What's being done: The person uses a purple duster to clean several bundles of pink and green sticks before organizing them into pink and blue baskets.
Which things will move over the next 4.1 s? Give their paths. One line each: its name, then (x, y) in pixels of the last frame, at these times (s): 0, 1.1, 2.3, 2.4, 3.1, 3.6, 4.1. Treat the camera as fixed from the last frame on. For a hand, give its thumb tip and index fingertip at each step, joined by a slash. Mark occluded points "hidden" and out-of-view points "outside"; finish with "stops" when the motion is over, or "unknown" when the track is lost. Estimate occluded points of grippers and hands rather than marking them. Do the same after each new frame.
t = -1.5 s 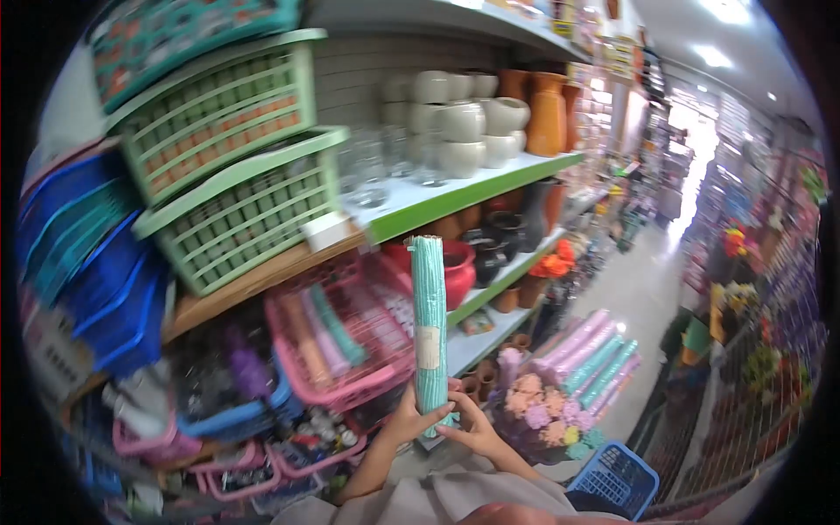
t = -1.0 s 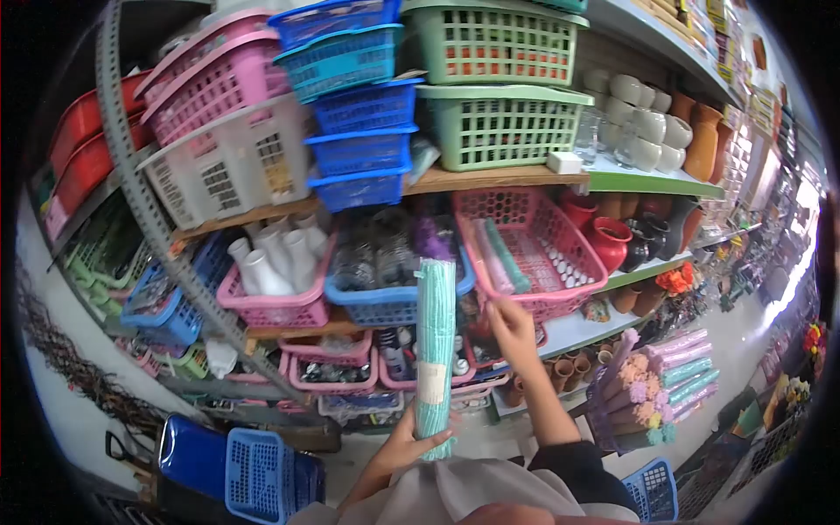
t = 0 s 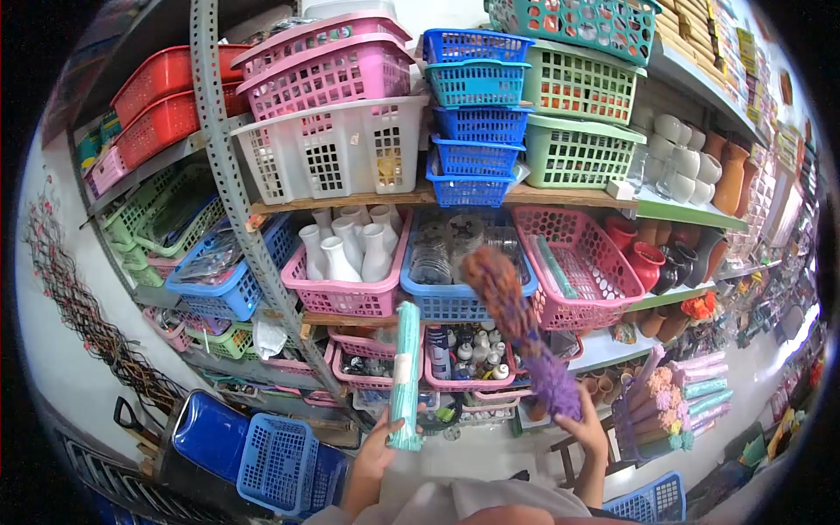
mint green stick bundle: (406, 374) (423, 386) (409, 398) (404, 387) (413, 378) (438, 367) (449, 353)
purple duster: (525, 335) (450, 416) (470, 358) (460, 425) (455, 423) (496, 318) (531, 258)
left hand: (403, 423)/(404, 401) (392, 434)/(421, 430) (422, 444)/(426, 417) (420, 439)/(427, 415) (418, 443)/(404, 404) (419, 423)/(408, 390) (450, 414)/(429, 381)
right hand: (555, 420)/(564, 388) (527, 430)/(521, 421) (535, 413)/(530, 399) (538, 421)/(529, 407) (531, 413)/(524, 405) (538, 382)/(541, 366) (542, 291)/(549, 266)

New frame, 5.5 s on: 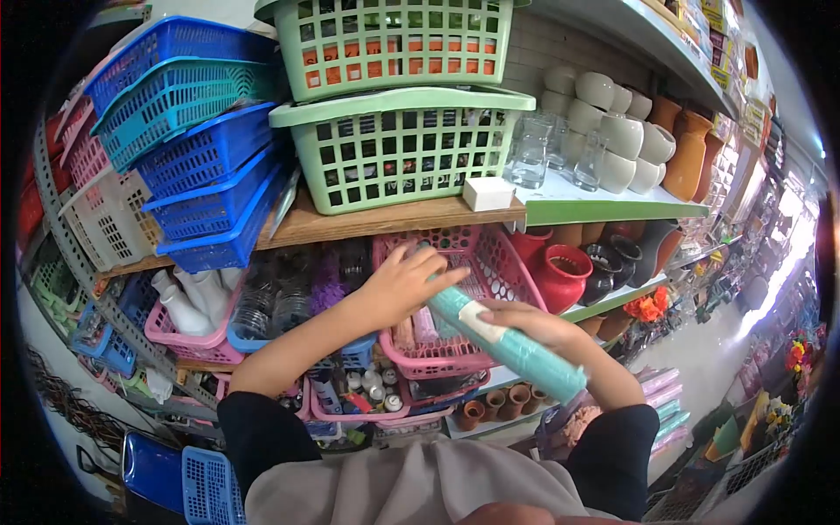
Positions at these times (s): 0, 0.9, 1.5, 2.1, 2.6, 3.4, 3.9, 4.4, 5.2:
mint green stick bundle: (496, 336) (447, 288) stops
purple duster: (327, 282) (327, 282) (327, 282) (327, 282) (327, 282) (327, 282) (327, 282) (327, 288) (283, 482)
pink stick bundle: hidden hidden hidden (665, 391) (667, 399) (633, 417) (393, 436) (218, 474) (224, 463)
left hand: (423, 301)/(463, 271) (454, 323)/(460, 305) (483, 379)/(496, 342) (596, 419)/(603, 410) (629, 424)/(634, 404) (570, 429)/(581, 413) (386, 480)/(397, 445) (254, 501)/(252, 476) (235, 465)/(257, 471)
right hand: (483, 317)/(468, 312) (440, 284)/(435, 283) (523, 291)/(509, 257) (658, 438)/(666, 427) (617, 470)/(624, 464) (660, 434)/(653, 424) (426, 406)/(431, 376) (319, 331)/(340, 304) (338, 509)/(352, 492)

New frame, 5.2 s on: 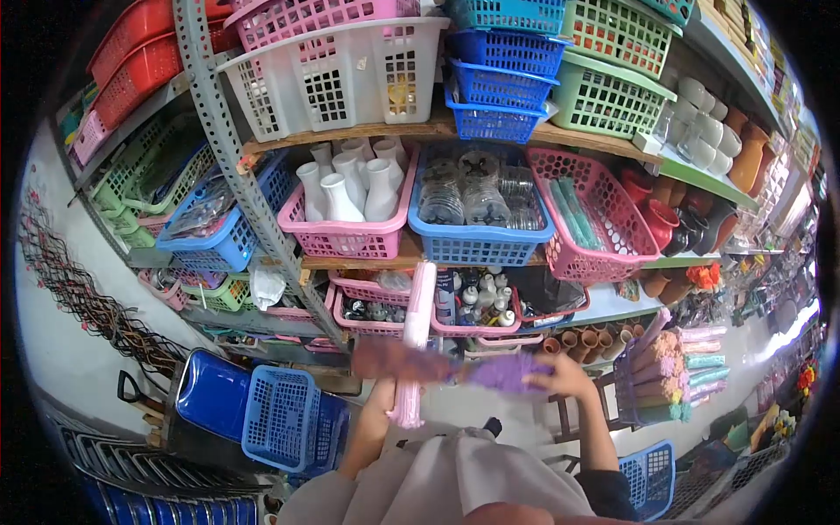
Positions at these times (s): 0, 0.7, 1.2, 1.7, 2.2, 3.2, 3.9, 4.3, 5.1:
purple duster: (457, 367) (436, 394) (429, 376) (426, 307) (406, 356) (426, 355) (544, 233) (537, 186) (519, 191)
pink stick bundle: (415, 344) (408, 346) (399, 349) (385, 356) (369, 359) (397, 356) (408, 352) (414, 327) (564, 223)
left hand: (396, 357)/(421, 361) (395, 356)/(416, 351) (382, 354)/(409, 357) (374, 355)/(393, 351) (354, 351)/(384, 350) (378, 347)/(405, 351) (390, 335)/(424, 338) (394, 313)/(426, 313) (570, 204)/(570, 193)
right hand: (526, 380)/(528, 368) (507, 374)/(509, 372) (499, 370)/(504, 366) (490, 341)/(495, 347) (473, 361)/(479, 361) (494, 364)/(498, 363) (560, 292)/(560, 280) (537, 204)/(547, 187) (584, 190)/(570, 183)

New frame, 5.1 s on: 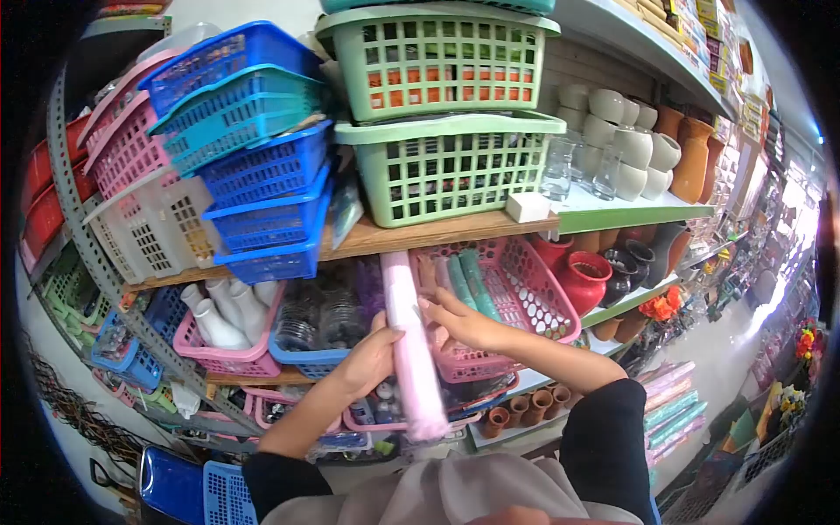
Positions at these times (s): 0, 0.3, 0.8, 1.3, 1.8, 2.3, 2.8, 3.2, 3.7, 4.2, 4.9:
pink stick bundle: (412, 344) (510, 310) (511, 291) (499, 298) (507, 295) stops
mint green stick bundle: hidden hidden hidden hidden hidden (678, 422) (678, 422) (678, 422) (683, 420) (681, 399) (535, 353)
left hand: (401, 331)/(411, 309) (491, 298)/(483, 272) (503, 336)/(496, 324) (500, 339)/(509, 321) (512, 348)/(517, 323) (598, 396)/(606, 382) (634, 423)/(638, 417) (631, 432)/(639, 422) (632, 433)/(638, 424) (643, 406)/(643, 408) (522, 384)/(531, 377)
right hand: (423, 306)/(422, 289) (500, 283)/(493, 279) (500, 290)/(497, 287) (484, 291)/(494, 293) (522, 282)/(519, 275) (676, 352)/(680, 341) (648, 446)/(657, 443) (645, 449)/(653, 448) (652, 435)/(653, 451) (655, 433)/(651, 432) (560, 378)/(552, 370)

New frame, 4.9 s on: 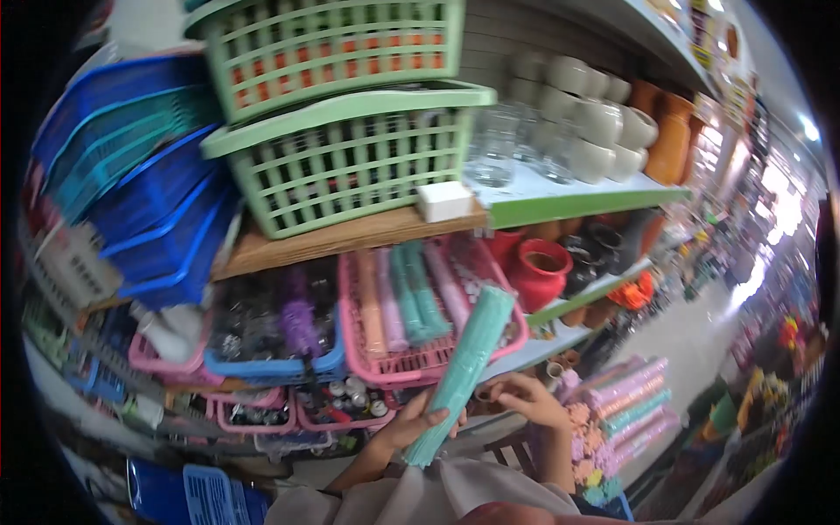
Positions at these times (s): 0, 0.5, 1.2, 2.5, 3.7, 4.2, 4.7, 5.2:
purple duster: (298, 315) (299, 310) (356, 359) (303, 515) (294, 482) (291, 411) (285, 434) (301, 515)
mint green stick bundle: (461, 374) (242, 427) (198, 458) (211, 486) (231, 496) (233, 500) (233, 491) (227, 488)
left hand: (445, 409)/(461, 396) (246, 462)/(272, 439) (209, 472)/(217, 455) (208, 482)/(232, 484) (222, 488)/(251, 491) (220, 485)/(253, 488) (224, 483)/(247, 484) (217, 474)/(247, 478)
right hand: (498, 397)/(490, 386) (302, 354)/(318, 339) (380, 473)/(380, 439) (338, 504)/(331, 483) (340, 495)/(337, 474) (344, 483)/(354, 466) (338, 487)/(343, 470) (349, 504)/(342, 489)

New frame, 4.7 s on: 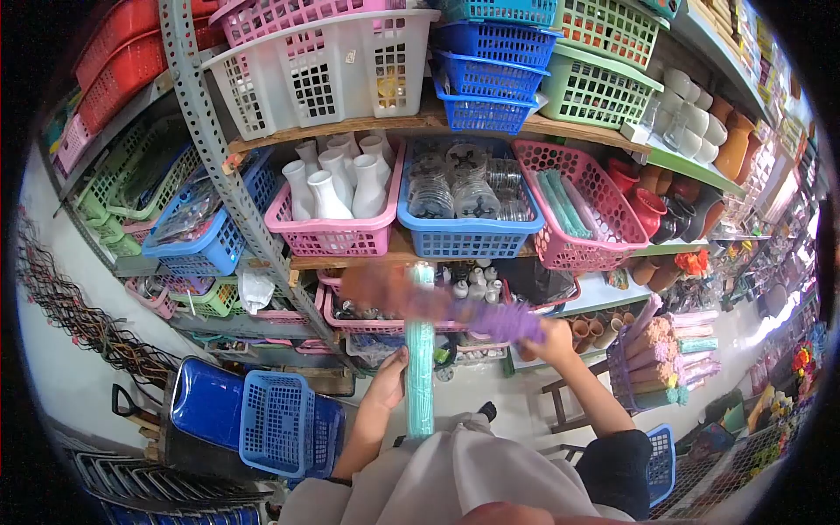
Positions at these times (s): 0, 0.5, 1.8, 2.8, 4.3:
purple duster: (449, 306) (441, 399) (504, 183) stops
mint green stick bundle: (420, 349) (414, 346) (429, 282) (632, 208) (589, 228)
left hand: (399, 346)/(422, 348) (396, 334)/(428, 338) (419, 271)/(446, 264) (618, 207)/(601, 208) (590, 234)/(586, 218)
right hand: (519, 344)/(528, 325) (520, 366)/(521, 347) (514, 211)/(524, 201) (631, 202)/(621, 204) (585, 209)/(575, 192)

